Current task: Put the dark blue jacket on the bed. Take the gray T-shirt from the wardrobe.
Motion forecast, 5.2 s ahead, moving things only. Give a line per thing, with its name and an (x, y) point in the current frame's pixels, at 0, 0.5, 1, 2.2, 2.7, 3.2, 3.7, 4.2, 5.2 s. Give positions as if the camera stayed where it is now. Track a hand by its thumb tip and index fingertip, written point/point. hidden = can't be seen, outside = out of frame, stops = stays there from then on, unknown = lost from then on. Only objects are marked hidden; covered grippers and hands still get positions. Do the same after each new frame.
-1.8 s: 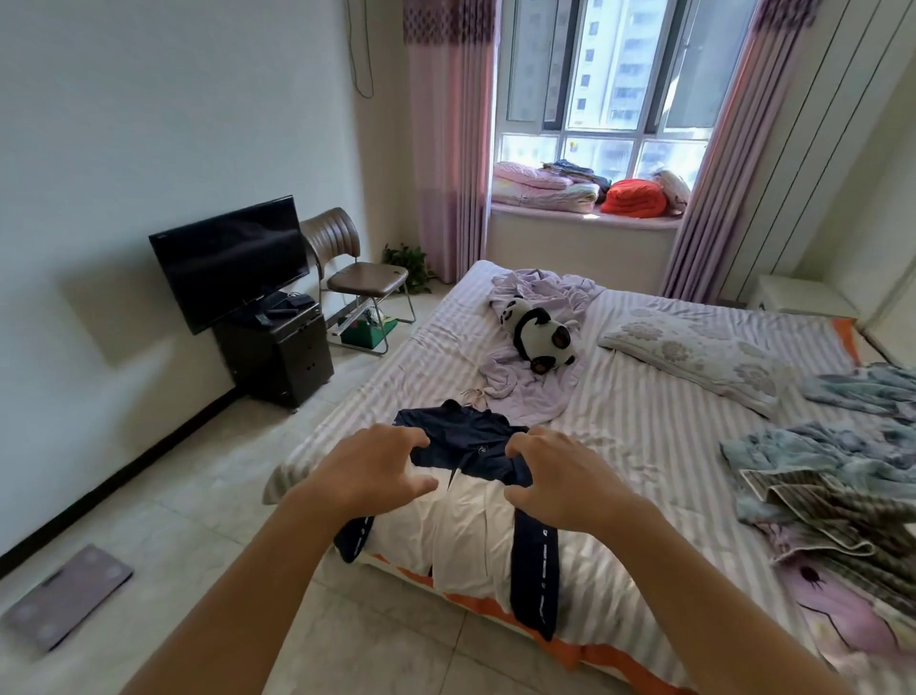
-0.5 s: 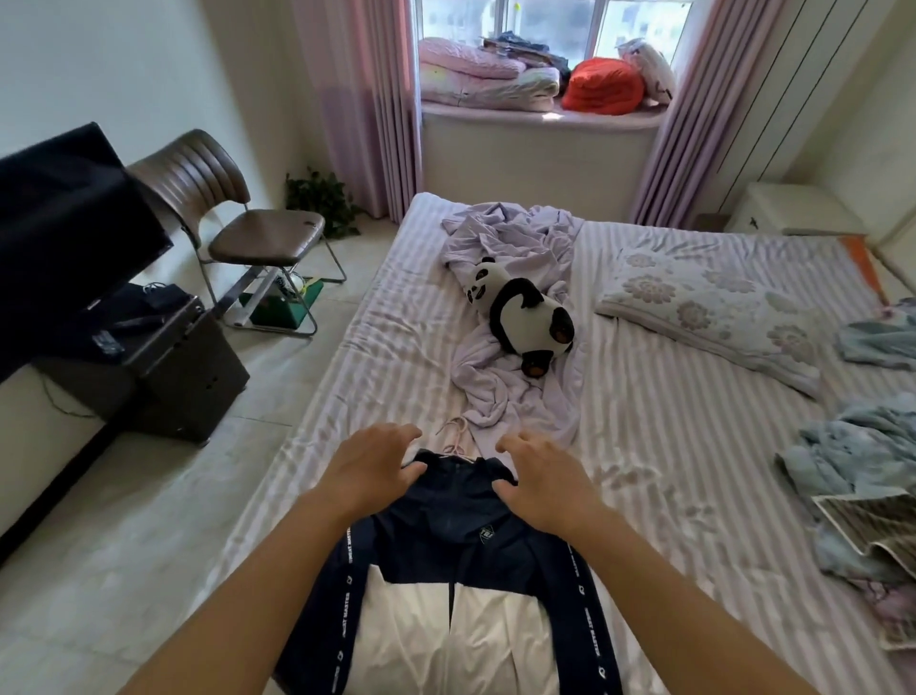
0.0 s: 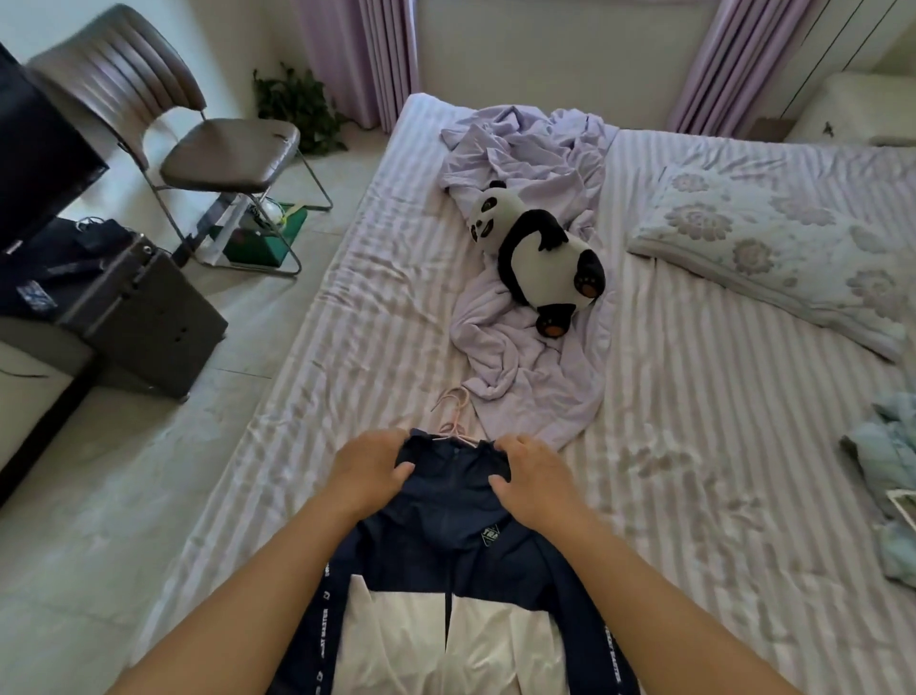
navy and white jacket on a pink hanger: (452, 588) (452, 588) (448, 589) outside hidden hidden hidden hidden hidden
left hand: (411, 458)/(406, 437) (423, 478)/(409, 447) (418, 466)/(402, 449) (163, 666)/(142, 672) unknown
right hand: (491, 470)/(498, 447) (481, 481)/(495, 449) (480, 470)/(491, 463) (474, 577)/(474, 577) unknown

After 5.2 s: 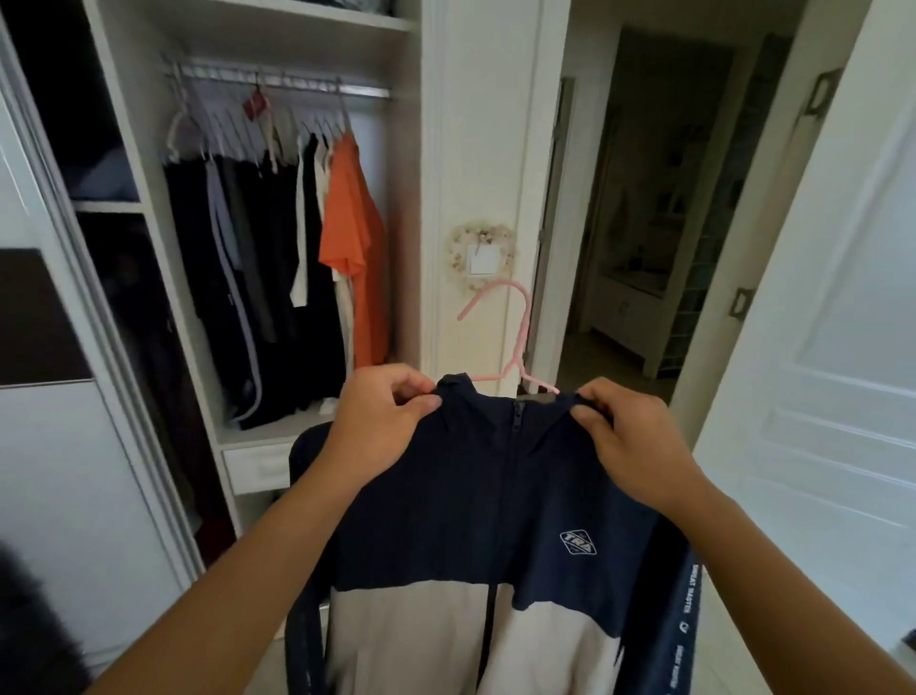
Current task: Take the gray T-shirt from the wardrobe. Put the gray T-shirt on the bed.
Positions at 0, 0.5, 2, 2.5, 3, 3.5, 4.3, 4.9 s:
navy and white jacket on a pink hanger: (494, 576) (409, 447) (367, 307) (375, 289) (372, 277) (379, 293) (376, 254) (379, 225)
orange T-shirt: (355, 251) (355, 251) (355, 251) (353, 225) (347, 205) (344, 233) (336, 234) (332, 218)
left hand: (439, 396)/(442, 394) (356, 313)/(357, 310) (338, 197)/(351, 184) (343, 186)/(342, 179) (324, 190)/(324, 188) (320, 191)/(326, 185) (325, 189)/(329, 187) (326, 171)/(330, 160)
right hand: (574, 406)/(571, 416) (453, 316)/(455, 322) (389, 234)/(391, 239) (395, 209)/(396, 215) (396, 184)/(395, 191) (404, 203)/(399, 210) (382, 152)/(390, 163) (370, 116)/(366, 113)

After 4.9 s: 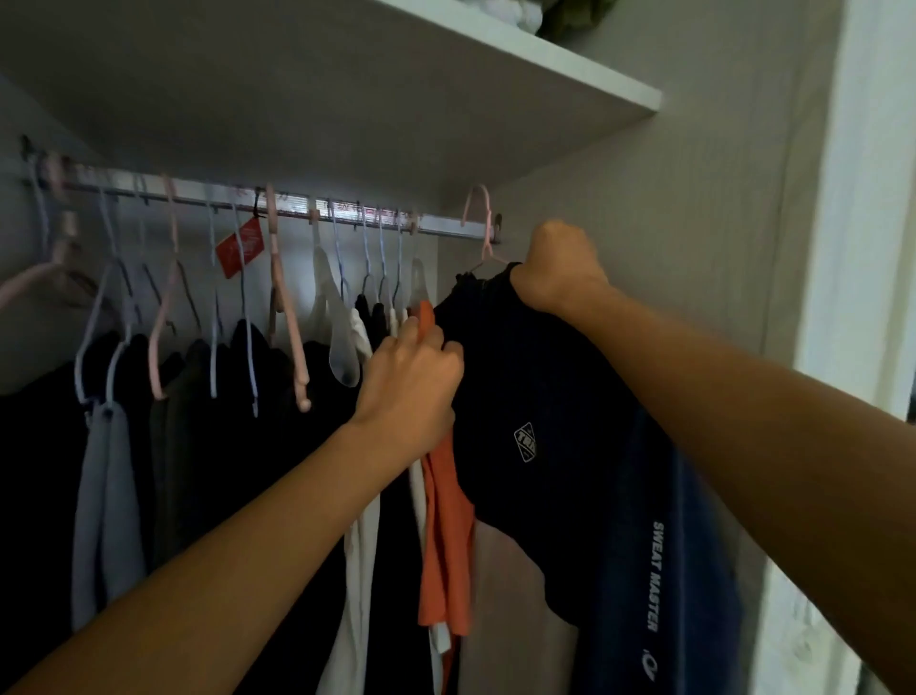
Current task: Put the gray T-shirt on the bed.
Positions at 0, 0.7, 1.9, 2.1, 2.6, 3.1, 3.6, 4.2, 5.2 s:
navy and white jacket on a pink hanger: (558, 509) (536, 484) outside outside outside hidden hidden hidden hidden
orange T-shirt: (447, 509) (471, 452) (450, 469) (450, 469) (450, 469) hidden hidden hidden hidden
left hand: (430, 392)/(438, 364) (449, 372)/(446, 373) (545, 586)/(526, 508) outside/(628, 591) unknown
right hand: (528, 271)/(540, 268) (455, 286)/(464, 282) (584, 583)/(584, 527) outside/(702, 627) unknown

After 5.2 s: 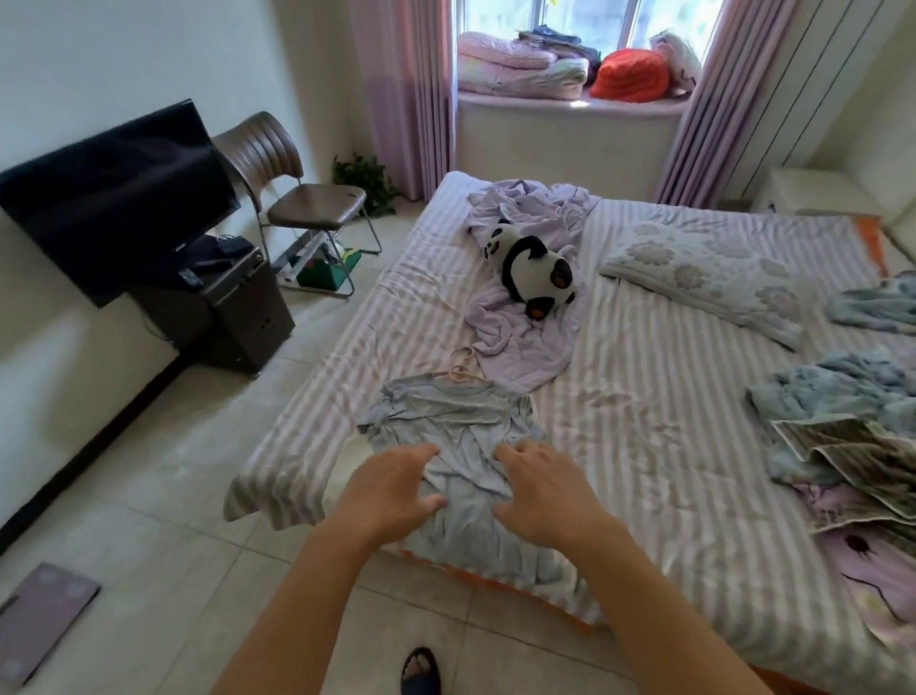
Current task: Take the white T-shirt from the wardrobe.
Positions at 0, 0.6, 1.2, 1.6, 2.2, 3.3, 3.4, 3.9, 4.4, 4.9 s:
gray T-shirt on a pink hanger: (465, 466) (465, 466) (465, 466) (456, 451) (451, 434) (377, 281) (374, 276) (246, 369) outside hidden
left hand: (450, 492)/(441, 436) (438, 380)/(435, 354) (432, 358)/(427, 349) (423, 375)/(421, 370) (402, 359)/(406, 357) (303, 206)/(304, 193) (287, 195)/(290, 190) outside unknown
right hand: (492, 497)/(495, 459) (469, 366)/(475, 352) (491, 363)/(491, 349) (493, 379)/(495, 377) (494, 368)/(491, 367) (405, 188)/(403, 190) (389, 170)/(389, 174) (202, 148)/(200, 160) unknown

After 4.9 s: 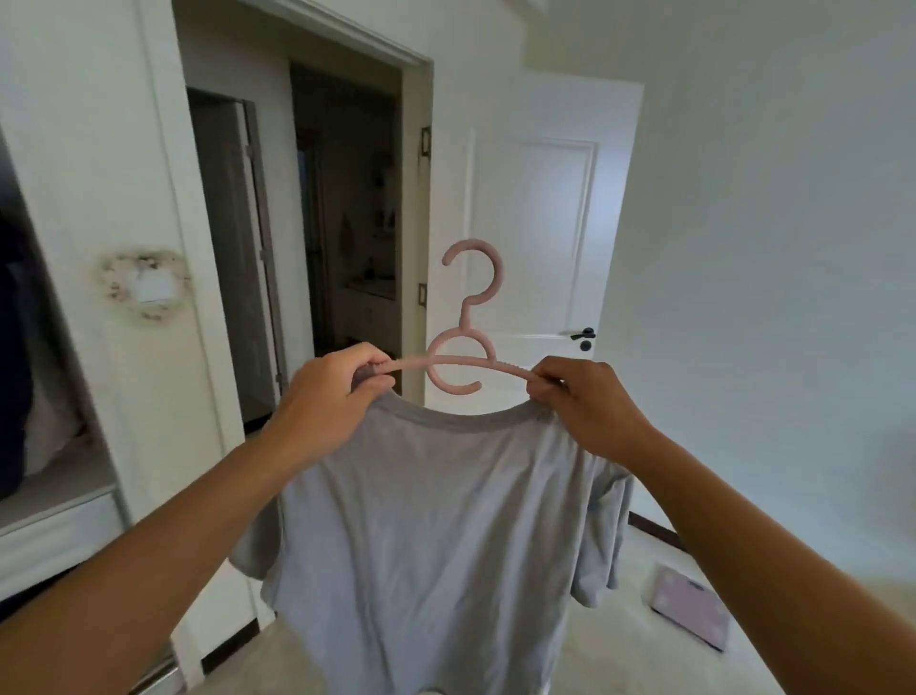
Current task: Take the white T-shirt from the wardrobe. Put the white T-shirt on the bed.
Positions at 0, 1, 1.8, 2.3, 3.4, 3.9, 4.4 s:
navy and white jacket on a pink hanger: (11, 358) (11, 358) (11, 358) (11, 358) outside outside outside
gray T-shirt on a pink hanger: (437, 552) (152, 452) (15, 389) (40, 323) outside (12, 253) (10, 254)
left hand: (393, 376)/(397, 370) (9, 298)/(20, 306) outside outside outside outside outside
right hand: (536, 384)/(532, 401) (148, 293)/(160, 307) outside outside/(1, 215) outside outside outside

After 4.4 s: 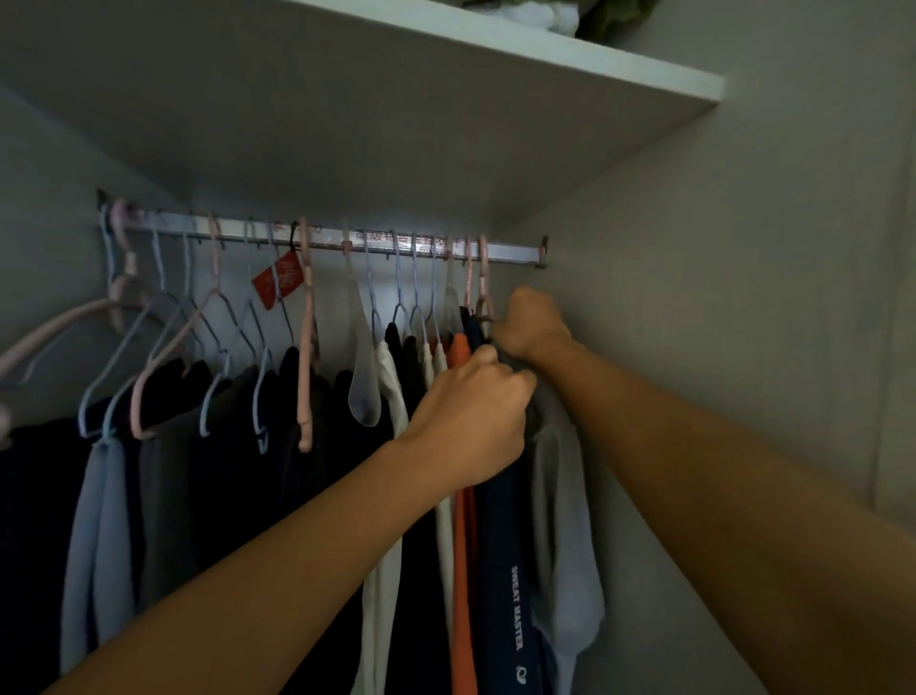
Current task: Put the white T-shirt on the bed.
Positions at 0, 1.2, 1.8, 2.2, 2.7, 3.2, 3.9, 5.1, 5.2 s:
navy and white jacket on a pink hanger: (501, 530) (502, 659) (502, 659) (502, 659) hidden hidden hidden hidden hidden
gray T-shirt on a pink hanger: (561, 516) (569, 591) (569, 591) (569, 591) hidden hidden hidden hidden hidden
orange T-shirt: (462, 530) outside outside hidden hidden hidden hidden hidden hidden
left hand: (516, 395)/(518, 404) (540, 522)/(533, 500) unknown
right hand: (494, 322)/(509, 329) (559, 493)/(610, 511) unknown

